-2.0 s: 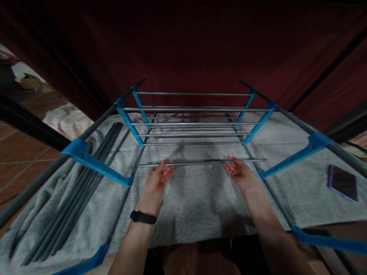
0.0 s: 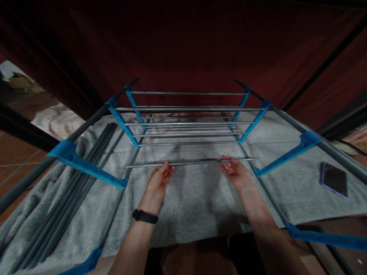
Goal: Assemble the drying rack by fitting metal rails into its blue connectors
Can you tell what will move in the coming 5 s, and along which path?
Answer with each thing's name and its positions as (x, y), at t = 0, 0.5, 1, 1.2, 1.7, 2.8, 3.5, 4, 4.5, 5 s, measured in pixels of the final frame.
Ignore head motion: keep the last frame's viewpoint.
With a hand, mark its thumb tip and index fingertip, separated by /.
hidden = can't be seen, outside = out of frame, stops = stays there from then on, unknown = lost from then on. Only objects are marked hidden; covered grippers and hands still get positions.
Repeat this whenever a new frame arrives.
gray metal rail: (192, 163) (185, 164) (184, 166) (184, 166) (192, 164) (197, 171) (191, 175) stops
left hand: (169, 163)/(167, 166) (176, 164)/(175, 166) (181, 164)/(180, 168) (181, 164)/(180, 168) (188, 166)/(189, 172) (186, 177)/(189, 173) (184, 181)/(185, 175) (181, 179)/(183, 177) (183, 179)/(184, 179) (187, 181)/(188, 177)
right hand: (228, 160)/(229, 157) (222, 161)/(224, 158) (216, 163)/(218, 161) (213, 163)/(216, 162) (217, 161)/(219, 161) (227, 159)/(228, 157) (246, 158)/(246, 155) (253, 157)/(253, 155) (249, 157)/(250, 154) (242, 156)/(242, 154)

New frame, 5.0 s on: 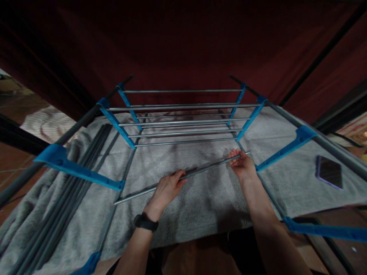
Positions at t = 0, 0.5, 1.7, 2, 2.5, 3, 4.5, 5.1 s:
gray metal rail: (188, 175) (190, 173) (208, 164) (214, 161) (214, 161) (213, 162) (212, 159) (206, 156)
left hand: (185, 180)/(186, 176) (183, 179)/(184, 177) (178, 177)/(179, 174) (174, 176)/(174, 175) (176, 175)/(174, 177) (181, 176)/(179, 177) (178, 172)/(179, 169) (160, 162)/(161, 161)
right hand: (240, 153)/(239, 151) (238, 153)/(239, 151) (229, 154)/(230, 151) (235, 154)/(236, 150) (228, 155)/(229, 151) (212, 160)/(214, 158) (218, 157)/(220, 154) (229, 153)/(230, 151)

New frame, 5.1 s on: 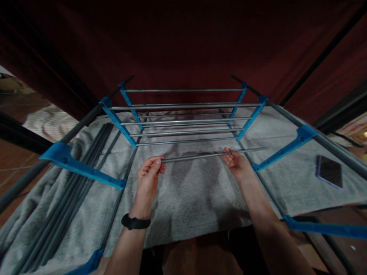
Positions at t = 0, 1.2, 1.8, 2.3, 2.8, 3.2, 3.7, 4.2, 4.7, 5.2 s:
gray metal rail: (207, 155) (207, 166) (189, 162) (189, 137) (240, 100) (258, 134) (241, 136) (212, 147) (199, 158) (195, 163)
left hand: (162, 161)/(163, 159) (177, 176)/(187, 166) (174, 179)/(181, 163) (170, 172)/(177, 161) (170, 169)/(174, 160) (171, 166)/(173, 160) (172, 168)/(171, 159) (158, 175)/(161, 170) (152, 178)/(157, 173) (152, 178)/(151, 177)
right hand: (230, 152)/(231, 150) (227, 149)/(227, 144) (211, 157)/(209, 150) (218, 147)/(217, 140) (225, 140)/(224, 140) (228, 139)/(223, 140) (207, 147)/(202, 150) (196, 152)/(193, 155) (215, 150)/(215, 150) (233, 153)/(234, 150)

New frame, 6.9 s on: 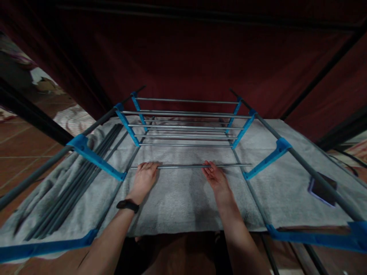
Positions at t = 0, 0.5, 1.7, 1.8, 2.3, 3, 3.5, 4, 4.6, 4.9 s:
gray metal rail: (191, 166) (190, 162) (179, 162) (178, 163) (177, 163) (180, 164) (181, 165) (180, 165) (182, 167) (185, 165)
left hand: (156, 170)/(160, 167) (158, 166)/(166, 162) (165, 164)/(170, 161) (167, 165)/(170, 162) (171, 165)/(172, 163) (175, 166)/(175, 166) (175, 167)/(176, 167) (176, 168)/(177, 166) (180, 170)/(181, 168) (172, 168)/(174, 166)

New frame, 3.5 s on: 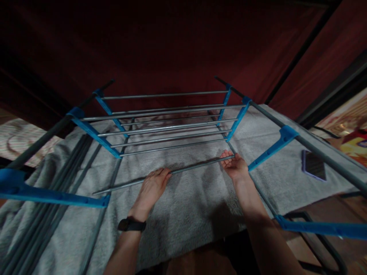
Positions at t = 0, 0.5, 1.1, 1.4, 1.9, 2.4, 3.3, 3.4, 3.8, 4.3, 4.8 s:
gray metal rail: (176, 171) (175, 172) (178, 174) (180, 170) (187, 169) (187, 170) (198, 165) (198, 165) (200, 164) stops
left hand: (169, 175)/(170, 175) (171, 176)/(172, 174) (176, 178)/(177, 175) (166, 177)/(168, 174) (170, 177)/(169, 175) (171, 178)/(172, 176) (152, 177)/(151, 177) (152, 177)/(151, 177) (157, 176)/(155, 176) (159, 177)/(159, 177) (165, 178)/(166, 176)
right hand: (236, 156)/(231, 152) (236, 156)/(232, 153) (235, 156)/(231, 154) (239, 156)/(235, 153) (238, 155)/(235, 153) (228, 155)/(227, 153) (239, 156)/(237, 152) (238, 155)/(237, 152) (233, 155)/(232, 152) (226, 156)/(226, 153) (225, 156)/(226, 153)

